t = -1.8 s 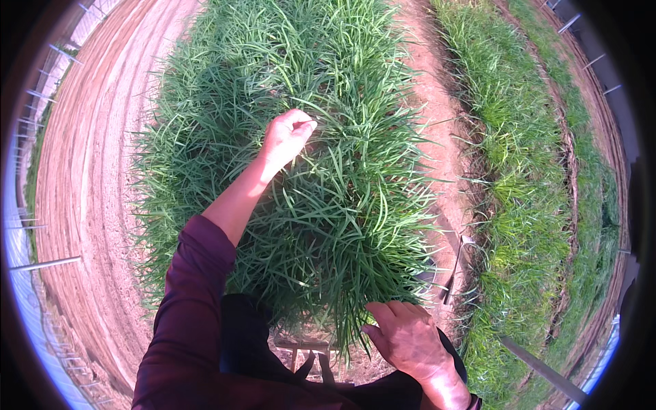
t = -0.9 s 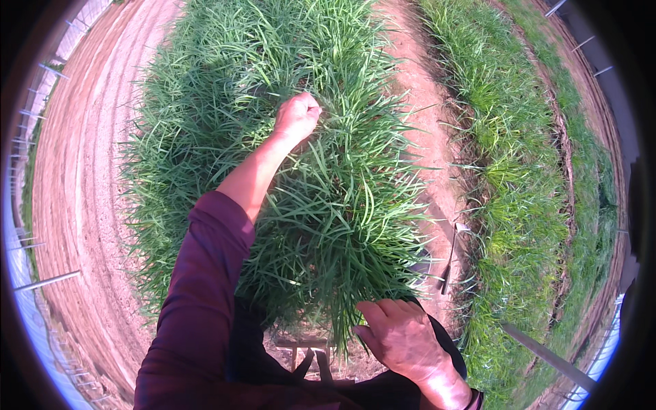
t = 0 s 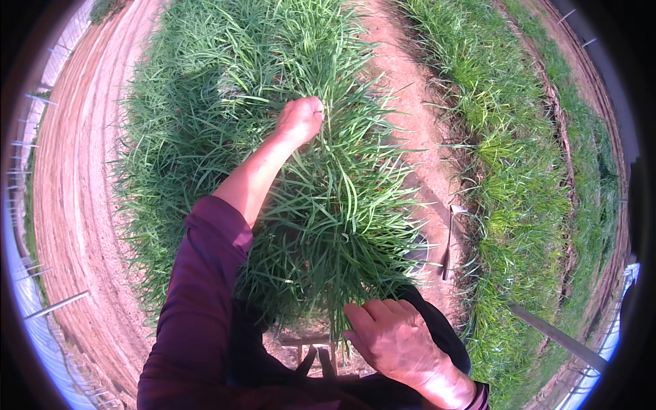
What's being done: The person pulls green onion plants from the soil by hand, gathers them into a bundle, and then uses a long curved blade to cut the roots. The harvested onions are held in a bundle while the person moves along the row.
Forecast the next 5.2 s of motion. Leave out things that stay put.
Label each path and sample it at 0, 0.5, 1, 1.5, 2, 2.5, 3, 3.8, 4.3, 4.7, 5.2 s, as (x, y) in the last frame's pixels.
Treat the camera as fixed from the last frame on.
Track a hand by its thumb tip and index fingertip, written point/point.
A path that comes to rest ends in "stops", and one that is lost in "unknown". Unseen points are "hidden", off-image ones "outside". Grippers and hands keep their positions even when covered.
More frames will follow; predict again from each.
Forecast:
small pale leaf scraps: (321, 111) (324, 106) (323, 106) (425, 176) hidden hidden hidden hidden hidden hidden hidden
left hand: (319, 116)/(319, 113) (326, 110)/(323, 105) (324, 108)/(323, 110) (426, 182)/(421, 179) (420, 230)/(426, 220) (378, 278)/(362, 271) (356, 282)/(352, 269) (352, 283)/(346, 274) (355, 282)/(346, 275) (368, 272)/(368, 263) (380, 268)/(378, 257)
right hand: (354, 334)/(356, 312) (351, 339)/(354, 316) (351, 338)/(351, 314) (347, 329)/(347, 305) (345, 314)/(347, 294) (355, 279)/(354, 259) (350, 281)/(350, 266) (349, 277)/(351, 264) (345, 279)/(351, 264) (357, 283)/(356, 256) (372, 271)/(361, 251)

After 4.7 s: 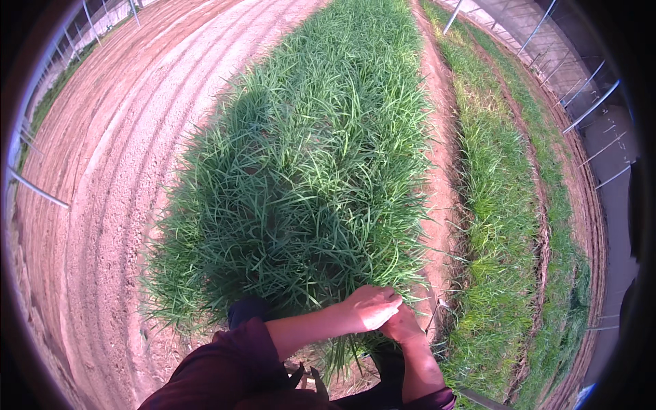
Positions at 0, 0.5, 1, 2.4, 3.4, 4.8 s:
left hand: (393, 309)/(392, 306) (401, 309)/(398, 304) (392, 310)/(396, 300) (244, 163)/(245, 155) (239, 157)/(237, 157) (247, 170)/(252, 167)

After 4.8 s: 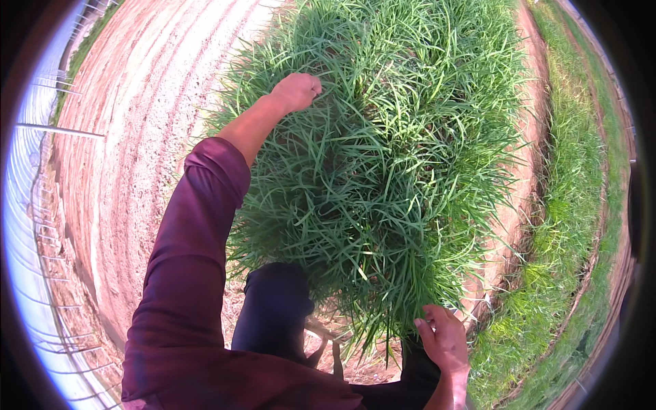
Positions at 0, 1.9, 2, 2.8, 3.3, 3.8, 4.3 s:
left hand: (310, 95)/(317, 92) (318, 103)/(318, 97) (316, 105)/(317, 98) (320, 109)/(319, 107) (312, 109)/(310, 106) (305, 112)/(296, 111) (139, 203)/(133, 198)
right hand: (419, 322)/(428, 309) (418, 331)/(427, 315) (419, 332)/(428, 316) (415, 331)/(425, 317) (414, 333)/(423, 320) stops

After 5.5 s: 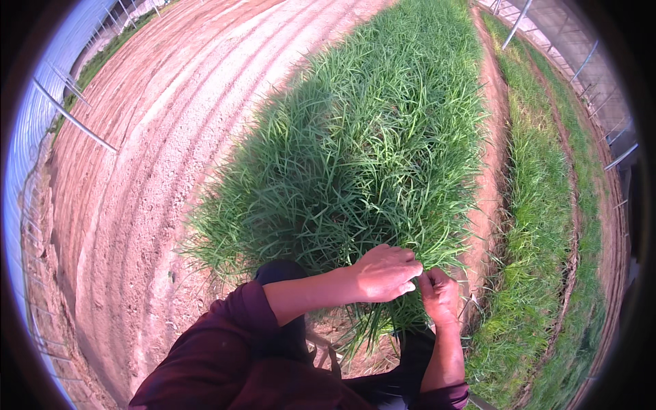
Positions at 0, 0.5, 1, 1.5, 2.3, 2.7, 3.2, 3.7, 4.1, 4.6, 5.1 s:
left hand: (406, 286)/(406, 273) (403, 280)/(403, 269) (406, 278)/(406, 272) (407, 281)/(407, 274) (407, 283)/(408, 272) (408, 276)/(411, 275) (417, 275)/(415, 272) (415, 275)/(415, 270) stops
right hand: (422, 276)/(425, 280) (428, 275)/(433, 278) (426, 277)/(432, 270) (421, 279)/(426, 273) (422, 275)/(425, 272) (423, 271)/(427, 269) (424, 261)/(422, 265) (425, 261)/(423, 262) (423, 264)/(421, 265) (422, 266)/(423, 266) (431, 261)/(431, 266)

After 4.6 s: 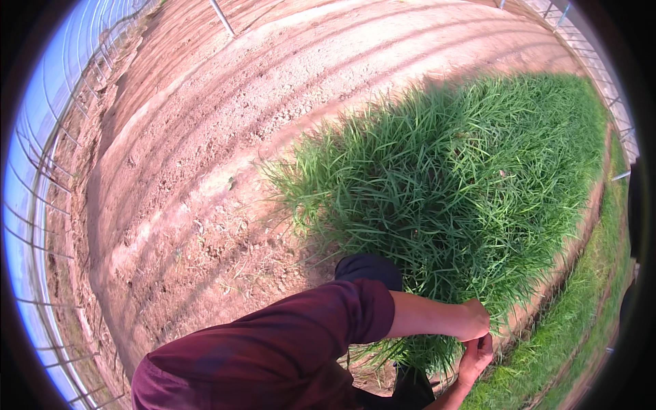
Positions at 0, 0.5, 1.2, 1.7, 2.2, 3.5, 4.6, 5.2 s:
left hand: (462, 335)/(464, 332) (461, 332)/(463, 333) (475, 332)/(477, 328) (470, 329)/(473, 327) (461, 330)/(465, 332) (454, 329)/(459, 329) (455, 322)/(460, 323) (455, 294)/(454, 286)
right hand: (475, 333)/(474, 333) (485, 334)/(478, 336) (483, 336)/(483, 335) (507, 373)/(522, 357) outside (546, 315)/(549, 310) outside (453, 388)/(454, 388)

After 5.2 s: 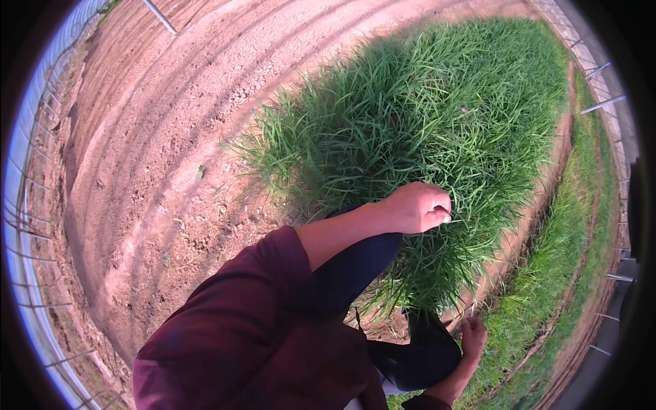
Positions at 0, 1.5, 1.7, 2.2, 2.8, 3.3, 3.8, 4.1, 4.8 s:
left hand: (443, 219)/(440, 212) (304, 243)/(300, 238) (300, 236)/(298, 231) (301, 195)/(299, 194) (425, 202)/(421, 196) (425, 224)/(423, 221) (435, 190)/(429, 187) (395, 204)/(392, 204) (372, 193)/(369, 192)
right hand: (467, 321)/(468, 322) (468, 313)/(468, 314) (466, 314)/(466, 315) (465, 312)/(466, 312) (478, 302)/(481, 302) (482, 290)/(485, 289) stops

